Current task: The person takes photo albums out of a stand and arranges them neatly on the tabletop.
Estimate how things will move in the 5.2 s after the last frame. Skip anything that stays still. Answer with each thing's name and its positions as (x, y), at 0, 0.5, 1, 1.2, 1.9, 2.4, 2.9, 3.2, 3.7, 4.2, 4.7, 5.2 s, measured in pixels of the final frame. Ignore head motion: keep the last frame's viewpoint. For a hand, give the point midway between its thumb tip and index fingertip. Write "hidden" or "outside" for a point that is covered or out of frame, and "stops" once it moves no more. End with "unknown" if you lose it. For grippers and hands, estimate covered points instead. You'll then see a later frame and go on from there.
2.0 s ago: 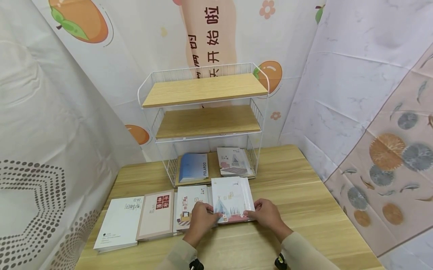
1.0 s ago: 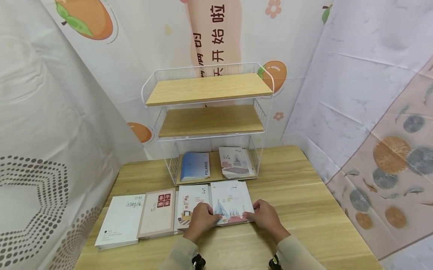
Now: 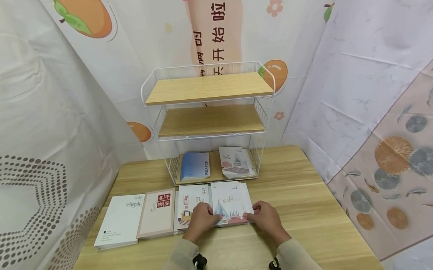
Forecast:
white photo album with blue tent illustration: (232, 202) (231, 202) (232, 203) (232, 204) (227, 213) stops
left hand: (215, 221) (215, 221) (213, 219) (212, 218) (200, 205) (190, 186) (186, 177) (185, 173) (184, 171) (185, 171) (184, 172) (184, 176)
right hand: (248, 215) (247, 215) (248, 215) (248, 214) (244, 206) (228, 194) (214, 185) (211, 180) (207, 178) stops

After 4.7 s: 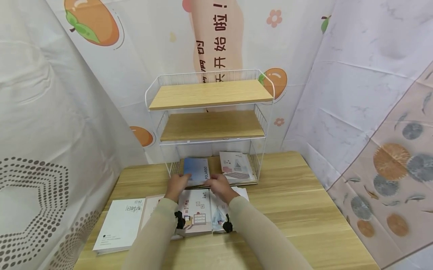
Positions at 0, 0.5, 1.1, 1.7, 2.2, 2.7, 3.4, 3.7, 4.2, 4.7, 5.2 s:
blue Polaroid photo album: (196, 171) (198, 173) (199, 177) (204, 180) (209, 184) (222, 191) (243, 200) (252, 202) (263, 205) (267, 204) (268, 205)
left hand: (184, 177) (184, 181) (183, 188) (189, 193) (194, 197) (207, 207) (228, 216) (237, 219) (248, 221) (256, 222) (257, 221)
right hand: (206, 180) (208, 182) (210, 186) (216, 191) (224, 196) (238, 203) (259, 215) (269, 217) (280, 219) (285, 218) (287, 218)

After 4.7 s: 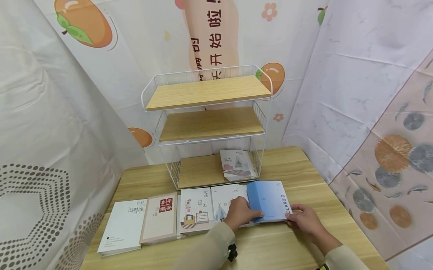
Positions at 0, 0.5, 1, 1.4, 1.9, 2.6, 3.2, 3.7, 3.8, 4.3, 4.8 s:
left hand: (257, 218) (259, 218) (260, 217) (260, 219) (260, 219) (259, 218) (241, 202) (229, 183) (229, 180) (227, 176) (230, 176)
right hand: (287, 214) (289, 213) (289, 212) (288, 212) (287, 213) (287, 211) (267, 195) (251, 182) (249, 180) (246, 177) (245, 180)

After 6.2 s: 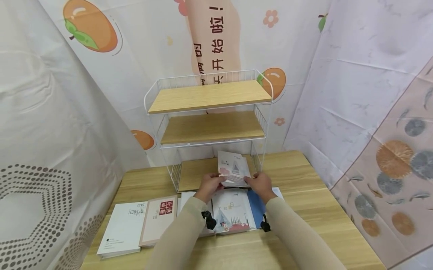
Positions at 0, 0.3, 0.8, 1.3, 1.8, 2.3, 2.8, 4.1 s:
white photo album with pink and grey illustration: (234, 169) (235, 170) (238, 177) (243, 187) (255, 195) (274, 198) (290, 200) (302, 202)
left hand: (223, 178) (224, 181) (226, 192) (231, 206) (247, 218) (265, 220) (281, 219) (299, 222)
right hand: (249, 179) (249, 180) (252, 187) (259, 198) (275, 207) (294, 211) (310, 210) (322, 212)

